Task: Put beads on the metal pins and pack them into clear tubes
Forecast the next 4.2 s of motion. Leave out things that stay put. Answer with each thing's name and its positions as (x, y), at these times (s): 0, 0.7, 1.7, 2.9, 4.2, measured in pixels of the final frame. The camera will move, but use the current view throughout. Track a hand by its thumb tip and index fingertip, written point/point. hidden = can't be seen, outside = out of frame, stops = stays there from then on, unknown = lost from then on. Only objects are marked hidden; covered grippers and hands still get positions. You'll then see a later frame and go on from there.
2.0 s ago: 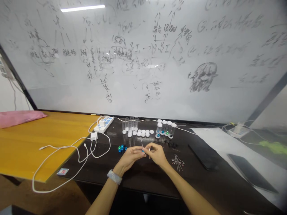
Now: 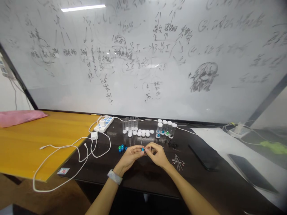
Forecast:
metal pin with blue bead: (143, 149) (142, 149) (143, 149) (141, 149) (137, 145)
right hand: (145, 149)/(145, 151) (148, 150)/(145, 149) (145, 148)/(146, 151) (147, 149)/(147, 153) (169, 139)/(168, 137)

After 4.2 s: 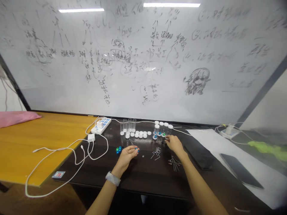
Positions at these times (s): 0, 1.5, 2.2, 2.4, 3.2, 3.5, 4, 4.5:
small black bead: (165, 141) (138, 147) stops
right hand: (166, 140)/(165, 139) (140, 149)/(139, 147) (141, 149)/(141, 146) (141, 149)/(142, 145) (143, 144)/(141, 146) (141, 146)/(140, 145) (145, 142)/(145, 156) (144, 147)/(142, 147)

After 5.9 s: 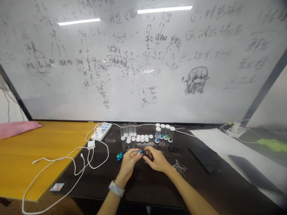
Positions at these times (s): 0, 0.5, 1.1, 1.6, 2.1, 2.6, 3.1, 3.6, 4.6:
right hand: (145, 157)/(144, 152) (145, 156)/(144, 152) (146, 153)/(146, 158) (146, 153)/(145, 157) (145, 155)/(145, 154) (147, 150)/(147, 159) (145, 154)/(145, 157) stops

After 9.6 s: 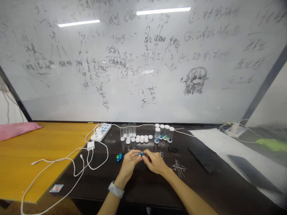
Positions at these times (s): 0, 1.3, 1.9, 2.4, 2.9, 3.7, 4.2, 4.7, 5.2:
metal pin with blue bead: (139, 153) (137, 153) (143, 160) (147, 154) (148, 150) (143, 150) (136, 155) (134, 156) (133, 158)
small black bead: (142, 154) (140, 154) (142, 165) (146, 157) (147, 153) (140, 151) hidden hidden hidden
clear plastic tube: (128, 137) (128, 137) (128, 137) (128, 137) (129, 137) (138, 152) stops
left hand: (143, 156)/(141, 152) (142, 155)/(140, 153) (144, 162)/(147, 157) (129, 138)/(125, 134) (132, 137)/(129, 137) (137, 156)/(137, 151) stops
right hand: (144, 157)/(144, 157) (141, 157)/(143, 162) (145, 153)/(142, 154) (146, 148)/(147, 150) (150, 144)/(150, 140) (150, 144)/(150, 146) (146, 151)/(143, 150) (145, 152)/(141, 156) (153, 146)/(152, 147)

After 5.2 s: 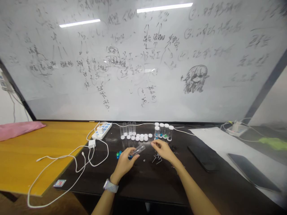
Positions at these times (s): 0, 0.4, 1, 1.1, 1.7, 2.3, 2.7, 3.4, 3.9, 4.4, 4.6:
bare metal pin: hidden (155, 161) (149, 148) (144, 151) hidden hidden hidden hidden hidden hidden hidden
white tube cap: (146, 139) (146, 139) (146, 139) (146, 139) (146, 139) (145, 147) (146, 146) (145, 148) (145, 149) (145, 145) (148, 144)
left hand: (137, 155)/(136, 150) (138, 155)/(137, 150) (141, 159)/(140, 153) (140, 158)/(139, 153) stops
right hand: (152, 144)/(151, 145) (155, 156)/(156, 158) (153, 144)/(151, 146) (150, 146)/(149, 148) (148, 147)/(146, 141) (145, 149)/(145, 146) (147, 150)/(146, 143) (147, 150)/(143, 145) (146, 150)/(143, 147) (143, 151)/(140, 142) (143, 150)/(143, 145)

